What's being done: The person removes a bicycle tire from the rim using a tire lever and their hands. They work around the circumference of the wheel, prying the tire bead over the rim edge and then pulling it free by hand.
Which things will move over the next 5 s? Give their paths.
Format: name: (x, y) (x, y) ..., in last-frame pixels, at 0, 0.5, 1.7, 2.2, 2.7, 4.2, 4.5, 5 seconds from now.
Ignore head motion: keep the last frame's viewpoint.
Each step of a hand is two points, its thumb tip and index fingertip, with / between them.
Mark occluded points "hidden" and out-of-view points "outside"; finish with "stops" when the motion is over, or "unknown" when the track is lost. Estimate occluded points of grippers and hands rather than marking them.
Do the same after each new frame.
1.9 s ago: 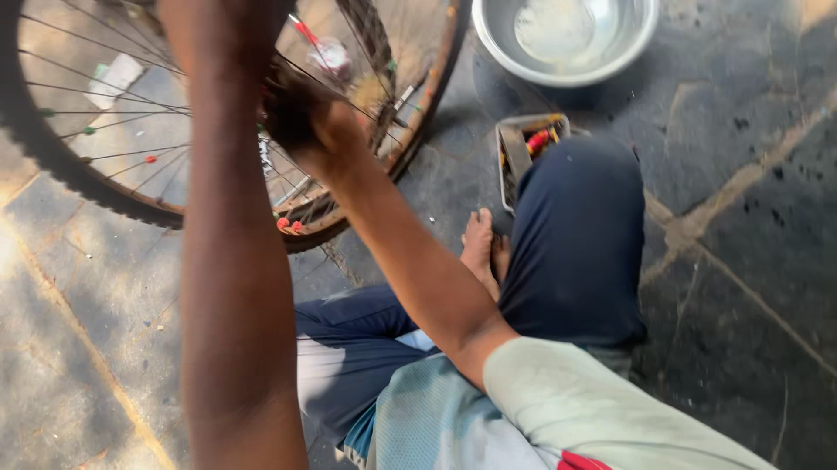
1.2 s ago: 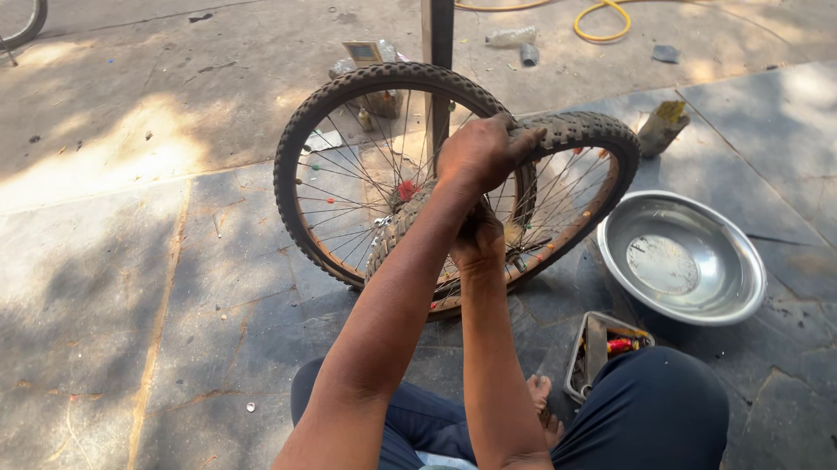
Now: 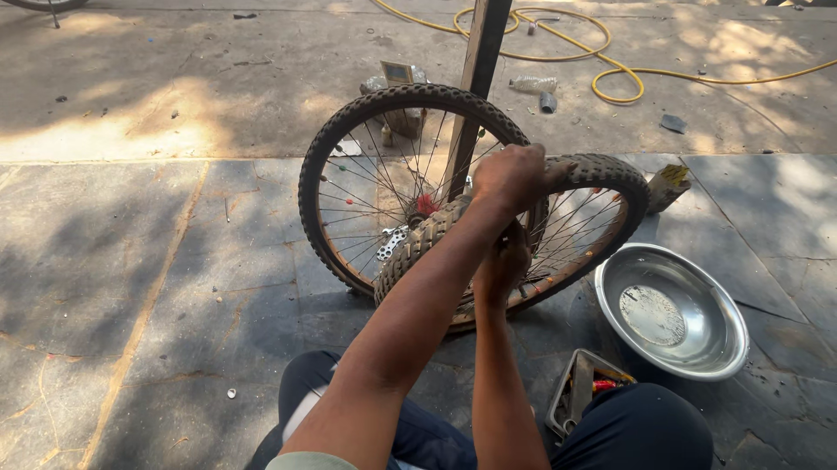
left hand: (571, 165)/(534, 168) (597, 161)/(559, 170) (608, 167)/(569, 175) (608, 174)/(571, 177) (561, 166)/(533, 172) (530, 160)/(508, 168) (523, 169)/(502, 175) (535, 162)/(516, 148)
right hand: (492, 226)/(500, 222) (499, 218)/(523, 213) (509, 215)/(535, 205) (508, 221)/(534, 208) (481, 215)/(509, 198) (483, 226)/(488, 228) (485, 220)/(490, 219) (479, 211)/(481, 217)

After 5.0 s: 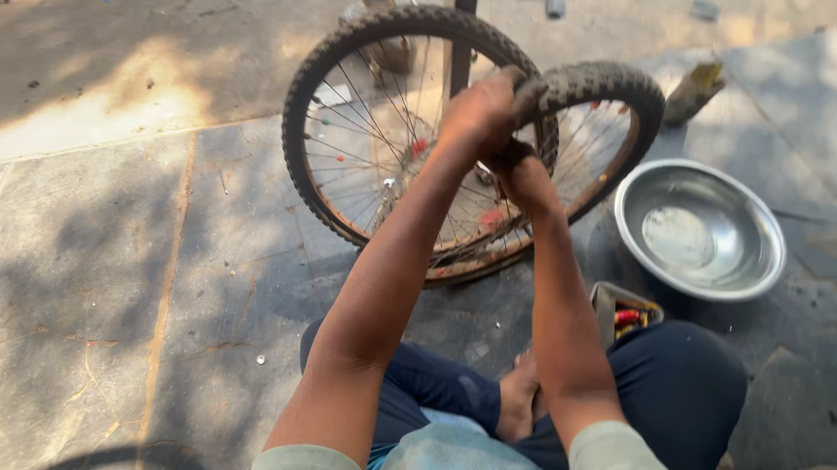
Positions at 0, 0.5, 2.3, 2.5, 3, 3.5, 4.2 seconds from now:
left hand: (540, 85)/(517, 70) (549, 89)/(526, 92) (555, 72)/(538, 74) (552, 77)/(536, 62) (549, 76)/(527, 81) (549, 77)/(529, 88) (538, 73)/(518, 80)
right hand: (481, 151)/(484, 157) (503, 158)/(503, 168) (515, 127)/(503, 112) (503, 141)/(501, 123) (508, 146)/(509, 149) (504, 148)/(500, 134) (496, 139)/(496, 138)

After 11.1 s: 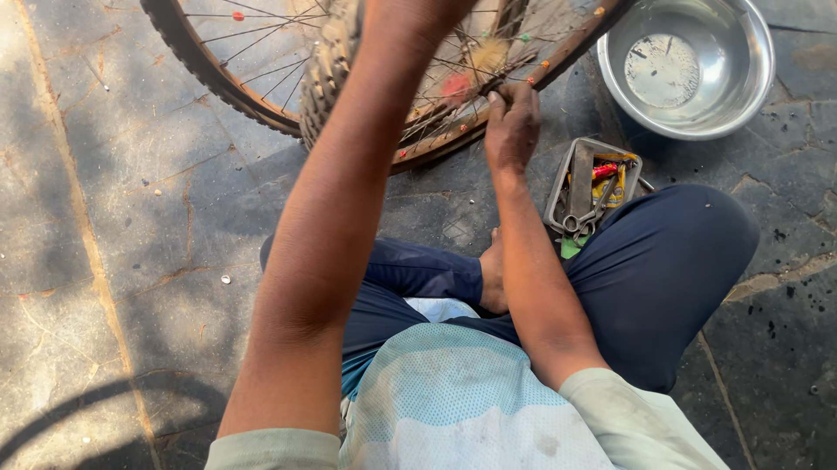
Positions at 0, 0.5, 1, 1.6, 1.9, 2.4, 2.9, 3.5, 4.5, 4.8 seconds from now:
bicycle wheel with knobby tire and yellow and red hub brushes: (460, 65) (457, 68) (454, 72) (462, 81) (474, 83) (481, 98) (459, 87) (446, 109) (438, 115) (444, 107)
right hand: (492, 91)/(502, 90) (502, 121)/(509, 128) (495, 101)/(490, 110) (478, 120)/(485, 117) (477, 129)/(487, 123) (479, 132)/(481, 124) (472, 125)/(468, 125) (471, 127)/(452, 146) (468, 129)/(463, 136) (474, 126)/(457, 147)

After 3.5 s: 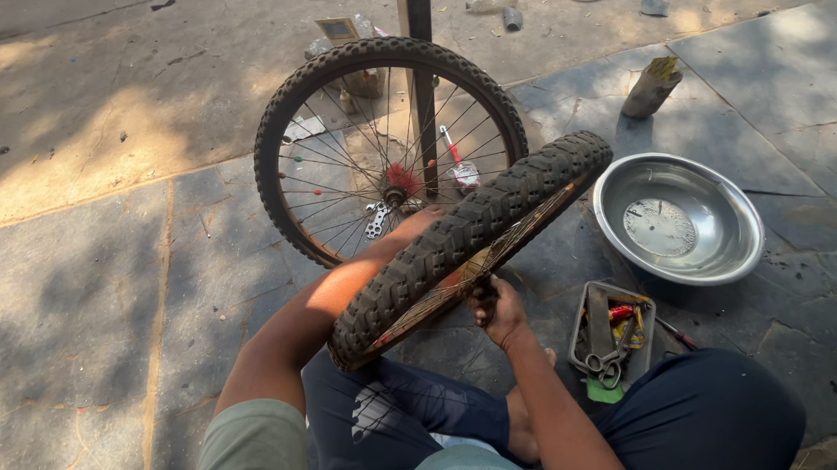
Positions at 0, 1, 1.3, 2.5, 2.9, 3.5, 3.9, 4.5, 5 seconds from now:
bicycle wheel with knobby tire and yellow and red hub brushes: (471, 255) (463, 259) (468, 253) (494, 235) (486, 235) (479, 230) (462, 219) (478, 218) (473, 213)
left hand: (451, 234)/(460, 221) (447, 239)/(455, 229) (452, 235)/(463, 223) (467, 234)/(466, 227) (463, 232)/(467, 228) (456, 195)/(463, 186) (505, 189)/(490, 115) (562, 159)/(551, 104) (537, 137)/(528, 101)
right hand: (492, 270)/(476, 286) (488, 271)/(485, 277) (495, 269)/(480, 286) (504, 266)/(497, 276) (499, 264)/(488, 275) (497, 258)/(485, 270) (487, 250)/(480, 266) (495, 249)/(501, 247) (552, 292)/(567, 287)

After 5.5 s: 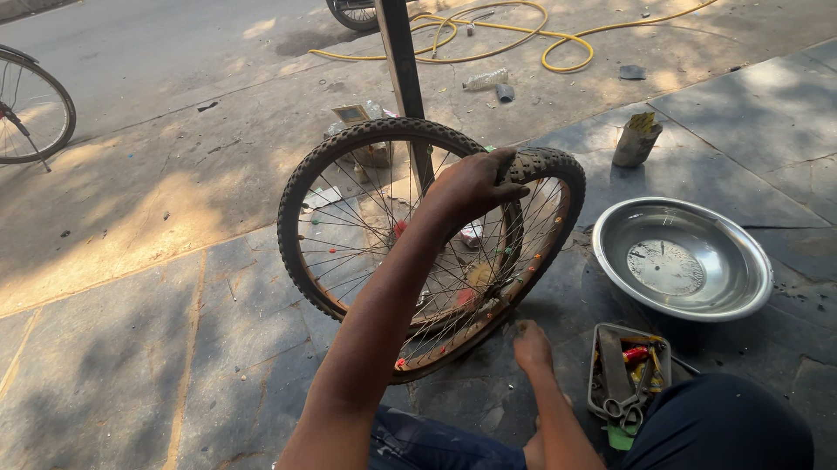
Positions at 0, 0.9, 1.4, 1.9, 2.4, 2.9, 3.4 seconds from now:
bicycle wheel with knobby tire and yellow and red hub brushes: (473, 265) (481, 265) (479, 262) (485, 266) (491, 266) (482, 258) (485, 262)
left hand: (526, 194)/(514, 155) (534, 191)/(521, 161) (527, 183)/(514, 148) (546, 193)/(530, 158) (555, 199)/(539, 172) (540, 177)/(523, 155) (545, 187)/(529, 165)
right hand: (511, 323)/(520, 311) (495, 289)/(491, 294) (523, 296)/(518, 301) (502, 293)/(504, 292) (510, 290)/(516, 289) (579, 320)/(574, 326) (504, 285)/(502, 290)

